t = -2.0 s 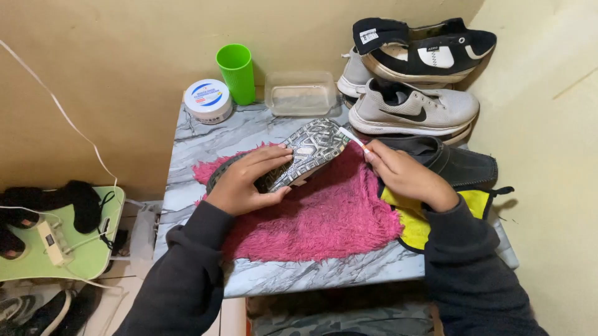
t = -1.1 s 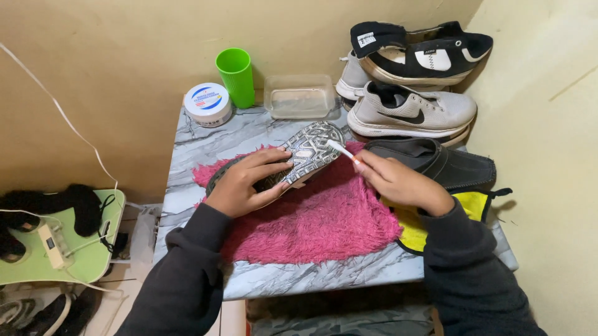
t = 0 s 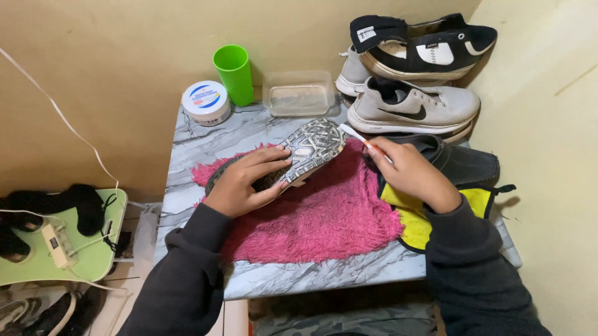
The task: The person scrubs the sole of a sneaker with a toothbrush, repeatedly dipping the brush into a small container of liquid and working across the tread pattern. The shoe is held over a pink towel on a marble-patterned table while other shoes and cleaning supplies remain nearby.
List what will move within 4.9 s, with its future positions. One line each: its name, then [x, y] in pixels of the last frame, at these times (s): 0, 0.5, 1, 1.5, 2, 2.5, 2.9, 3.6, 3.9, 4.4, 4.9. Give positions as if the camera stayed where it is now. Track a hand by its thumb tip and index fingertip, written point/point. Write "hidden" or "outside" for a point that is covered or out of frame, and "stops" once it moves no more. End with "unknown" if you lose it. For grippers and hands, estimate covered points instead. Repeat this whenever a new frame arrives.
sneaker with dark patterned sole: [283, 160] [281, 161] [281, 162] [282, 161] [282, 160] [281, 163] [280, 163] [279, 165] [279, 165] [278, 165] [276, 169]
white and orange toothbrush: [369, 146] [365, 149] [368, 160] [353, 153] [342, 167] [341, 141] [326, 147] [325, 144] [308, 167] [298, 167] [312, 172]
left hand: [287, 185]/[291, 164] [285, 184]/[289, 165] [286, 184]/[289, 164] [287, 184]/[290, 164] [286, 183]/[289, 164] [286, 184]/[289, 164] [287, 185]/[290, 161] [287, 186]/[282, 139] [289, 193]/[277, 135] [285, 193]/[266, 127] [253, 182]/[254, 122]
right hand: [372, 151]/[362, 148] [368, 155]/[361, 160] [371, 163]/[364, 172] [358, 163]/[351, 158] [349, 174]/[344, 174] [356, 151]/[329, 121] [340, 159]/[311, 141] [338, 156]/[311, 140] [323, 178]/[293, 161] [313, 182]/[285, 160] [332, 184]/[300, 167]

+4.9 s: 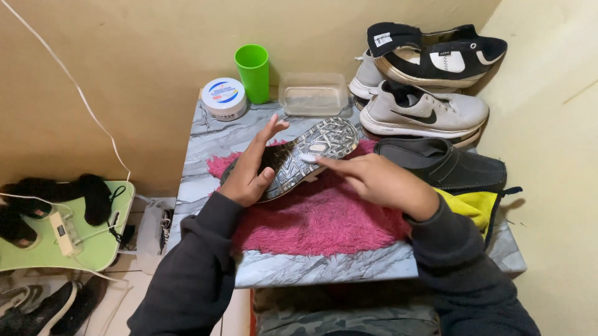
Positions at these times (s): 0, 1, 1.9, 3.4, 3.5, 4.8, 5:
white and orange toothbrush: [327, 165] [316, 177] [323, 172] [316, 94] [315, 96] [350, 138] [319, 164]
left hand: [273, 169]/[275, 114] [266, 168]/[277, 116] [269, 169]/[280, 116] [264, 163]/[279, 118] stops
right hand: [345, 178]/[315, 160] [327, 194]/[299, 171] [334, 184]/[310, 166] [317, 100]/[316, 95] [318, 102]/[318, 98] [367, 158]/[346, 137] [340, 178]/[317, 162]

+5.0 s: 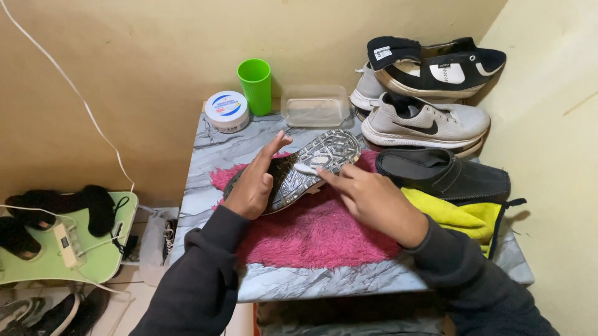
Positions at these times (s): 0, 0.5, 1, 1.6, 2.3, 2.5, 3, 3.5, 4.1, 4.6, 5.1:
white and orange toothbrush: [321, 176] [352, 147] [323, 171] [326, 161] [354, 141] [355, 141] [361, 143] [311, 179] [332, 181] [311, 191] [307, 204]
left hand: [269, 176]/[282, 131] [269, 176]/[281, 131] [270, 177]/[282, 132] [271, 176]/[282, 130] [270, 178]/[283, 132] [273, 179]/[284, 134] [273, 180]/[291, 140] [270, 181]/[277, 130] stops
right hand: [343, 191]/[319, 174] [365, 169]/[348, 150] [343, 190]/[321, 170] [343, 184]/[324, 164] [369, 162]/[351, 144] [368, 159]/[352, 147] [373, 159]/[358, 147] [326, 198]/[305, 180] [350, 195]/[327, 178] [334, 210]/[308, 190] [329, 222]/[303, 204]

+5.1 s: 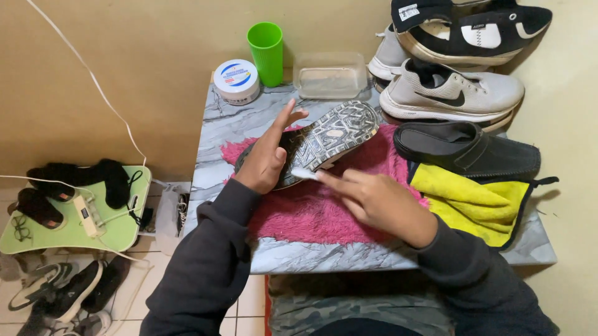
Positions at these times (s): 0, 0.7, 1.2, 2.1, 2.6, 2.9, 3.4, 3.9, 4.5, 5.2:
sneaker with dark patterned sole: [310, 146] [310, 144] [311, 145] [313, 145] [313, 145] [315, 145] [316, 149] [315, 148] [310, 131] [313, 98]
white and orange toothbrush: [321, 178] [354, 147] [360, 131] [360, 120] [374, 107] [379, 111] [393, 106] [404, 108] [419, 103] [410, 117]
left hand: [281, 151]/[291, 100] [282, 151]/[290, 99] [283, 151]/[292, 101] [286, 148]/[293, 100] [288, 149]/[294, 100] [305, 156]/[296, 102] [336, 151]/[341, 81] [369, 131]/[358, 77] [351, 128]/[361, 68] [291, 35]/[240, 44]
right hand: [344, 197]/[317, 178] [372, 170]/[350, 145] [379, 153]/[355, 131] [375, 136]/[357, 125] [388, 126]/[371, 108] [388, 126]/[372, 106] [394, 123]/[387, 102] [403, 121]/[397, 106] [421, 113]/[413, 100] [373, 140]/[400, 129]

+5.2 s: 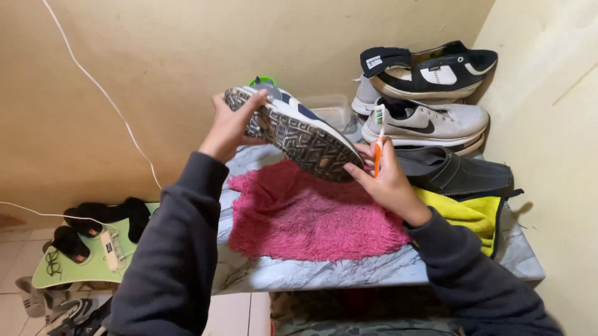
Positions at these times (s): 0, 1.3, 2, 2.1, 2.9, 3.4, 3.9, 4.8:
sneaker with dark patterned sole: [295, 133] [298, 181] [295, 181] [296, 181] [297, 179] [296, 182] [297, 180] [303, 181]
white and orange toothbrush: [378, 145] [365, 129] [363, 102] [359, 101] [321, 116] [320, 109] [337, 158] [336, 172]
left hand: [271, 88]/[237, 96] [250, 201]/[246, 221] [288, 212]/[267, 158] [290, 214]/[270, 159] [290, 215]/[275, 173] [298, 229]/[300, 198] [308, 232]/[301, 185] [305, 224]/[302, 186]
right hand: [350, 165]/[371, 155] [349, 153]/[362, 140] [351, 131]/[366, 118] [350, 130]/[364, 116] [332, 116]/[330, 117] [333, 114]/[325, 107] [358, 177]/[334, 156] [354, 186]/[333, 171]

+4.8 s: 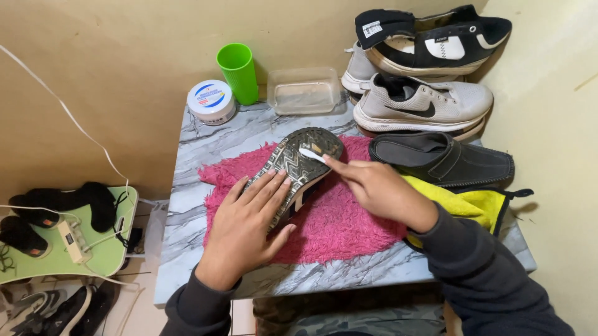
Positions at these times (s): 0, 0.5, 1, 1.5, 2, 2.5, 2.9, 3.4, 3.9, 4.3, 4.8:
white and orange toothbrush: [328, 162] [333, 165] [329, 155] [324, 154] [341, 157] [304, 155] [306, 153] [298, 156] [302, 149] [301, 152] [307, 153]
right hand: [349, 179]/[324, 162] [359, 181]/[332, 166] [352, 171]/[326, 153] [346, 170]/[319, 152] [367, 170]/[339, 155] [322, 170]/[299, 154] [325, 163]/[302, 153] [315, 167]/[294, 155] [316, 160]/[297, 148] [320, 163]/[297, 149] [327, 165]/[307, 152]

